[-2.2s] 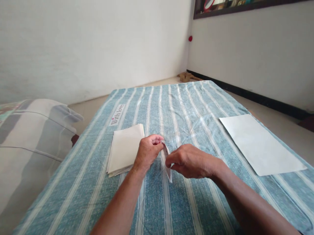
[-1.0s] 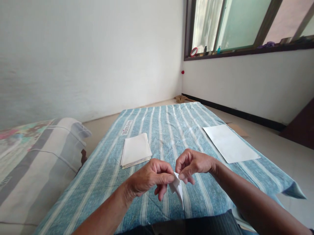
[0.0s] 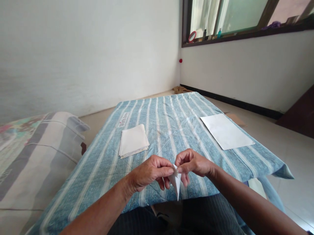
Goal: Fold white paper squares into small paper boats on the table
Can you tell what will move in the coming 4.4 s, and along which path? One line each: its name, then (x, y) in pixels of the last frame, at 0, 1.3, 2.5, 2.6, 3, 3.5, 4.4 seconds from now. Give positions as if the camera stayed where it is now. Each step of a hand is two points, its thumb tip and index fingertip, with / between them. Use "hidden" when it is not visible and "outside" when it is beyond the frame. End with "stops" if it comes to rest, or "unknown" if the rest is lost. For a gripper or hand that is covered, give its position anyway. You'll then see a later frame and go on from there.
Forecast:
small folded white paper: (176, 180) (173, 175) (172, 178) (172, 179) (172, 179) (172, 181) (170, 168)
left hand: (177, 172)/(175, 179) (176, 168)/(174, 176) (172, 171)/(168, 180) (173, 170)/(168, 180) (173, 172)/(169, 183) (172, 171)/(173, 185) (171, 160)/(171, 167)
right hand: (177, 171)/(177, 170) (175, 172)/(178, 175) (175, 172)/(177, 175) (175, 172)/(177, 176) (175, 173)/(176, 178) (176, 171)/(175, 182) (173, 168)/(173, 161)

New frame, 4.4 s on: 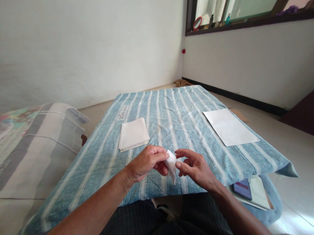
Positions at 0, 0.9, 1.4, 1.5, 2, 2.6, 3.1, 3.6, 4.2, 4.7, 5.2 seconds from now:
small folded white paper: (171, 164) (174, 168) (176, 171) (176, 170) (176, 177) (174, 171) (170, 163) (168, 161) stops
left hand: (172, 156)/(172, 163) (164, 179)/(173, 185) (170, 182)/(168, 191) (172, 181)/(171, 187) (173, 192)/(181, 183) (173, 180)/(177, 172) (169, 179)/(166, 152) (174, 170)/(172, 158) (172, 162)/(169, 157) (170, 163)/(168, 159) (164, 156)/(166, 157)
right hand: (174, 165)/(174, 157) (178, 182)/(176, 188) (183, 184)/(184, 188) (183, 182)/(181, 183) (180, 177)/(183, 180) (177, 169)/(181, 174) (177, 174)/(174, 175) (173, 167)/(176, 172) (176, 159)/(182, 149) (169, 158)/(173, 161) (171, 155)/(177, 159)

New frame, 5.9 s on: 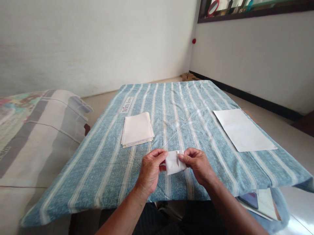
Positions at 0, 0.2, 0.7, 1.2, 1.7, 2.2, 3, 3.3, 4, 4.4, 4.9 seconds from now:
small folded white paper: (175, 162) (176, 160) (172, 134) (174, 133) (173, 133) (173, 132) (170, 128) (170, 127) (171, 129) stops
left hand: (170, 152)/(169, 156) (176, 158)/(176, 157) (167, 135)/(166, 128) (174, 145)/(177, 132) (178, 148)/(176, 135) (174, 143)/(174, 134) (166, 131)/(170, 129) (166, 131)/(170, 128) (167, 134)/(171, 131) (168, 133)/(171, 132) (169, 132)/(173, 132)
right hand: (179, 155)/(186, 160) (180, 154)/(186, 158) (173, 128)/(179, 132) (175, 130)/(178, 132) (174, 130)/(177, 133) (173, 128)/(174, 131) (172, 132)/(170, 122) (171, 129)/(170, 126) (173, 128)/(169, 125) (173, 129)/(171, 130) (173, 129)/(172, 132)

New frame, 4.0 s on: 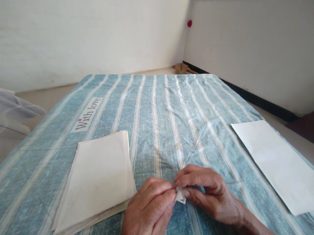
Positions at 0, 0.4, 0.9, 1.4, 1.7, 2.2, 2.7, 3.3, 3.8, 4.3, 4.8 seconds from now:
small folded white paper: (180, 195) (182, 197) (184, 204) (188, 215) (180, 204) (172, 198) (175, 205) (179, 195) (178, 195) (187, 193) (187, 192)
left hand: (171, 203)/(181, 200) (172, 201)/(182, 204) (177, 203)/(186, 208) (181, 214)/(188, 225) (176, 203)/(184, 211) (173, 197)/(176, 191) (176, 194)/(178, 207) (168, 180)/(173, 177) (165, 181)/(169, 180) (183, 200)/(186, 190) (185, 203)/(189, 192)
right hand: (184, 194)/(175, 190) (185, 194)/(181, 200) (185, 198)/(183, 206) (185, 203)/(183, 211) (186, 204)/(183, 203) (180, 201)/(181, 207) (180, 194)/(185, 203) (180, 177)/(185, 186) (179, 176)/(184, 184) (180, 173)/(184, 180) (179, 171)/(185, 177)

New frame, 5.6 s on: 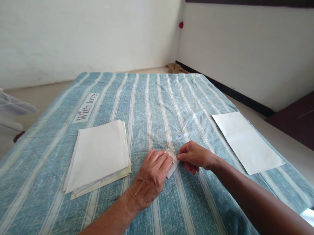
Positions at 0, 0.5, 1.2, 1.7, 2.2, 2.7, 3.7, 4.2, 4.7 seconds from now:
small folded white paper: (172, 163) (173, 162) (173, 160) (173, 161) (172, 163) (171, 163) (168, 162) stops
left hand: (168, 165)/(174, 160) (168, 168)/(176, 161) (172, 169)/(175, 161) (172, 170)/(174, 159) (171, 172)/(173, 159) (169, 175)/(172, 160) (166, 197)/(170, 168) (159, 211)/(169, 178) (166, 223)/(170, 178)
right hand: (179, 160)/(180, 163) (179, 160)/(183, 165) (182, 162)/(182, 164) (184, 163)/(186, 165) (178, 164)/(186, 164) (184, 162)/(190, 163) (168, 203)/(167, 165) (170, 207)/(167, 167) (170, 212)/(167, 171)

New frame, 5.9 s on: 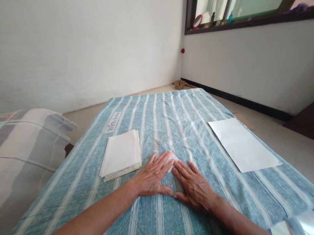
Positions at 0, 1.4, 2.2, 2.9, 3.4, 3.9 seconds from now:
left hand: (173, 196)/(174, 161) (164, 197)/(170, 171) (168, 203)/(172, 173) (159, 172)/(164, 158) (159, 173)/(162, 157) (159, 172)/(165, 161)
right hand: (174, 197)/(172, 169) (176, 182)/(173, 165) (176, 182)/(173, 166) (176, 182)/(173, 166) (163, 181)/(162, 165) (169, 181)/(167, 168)

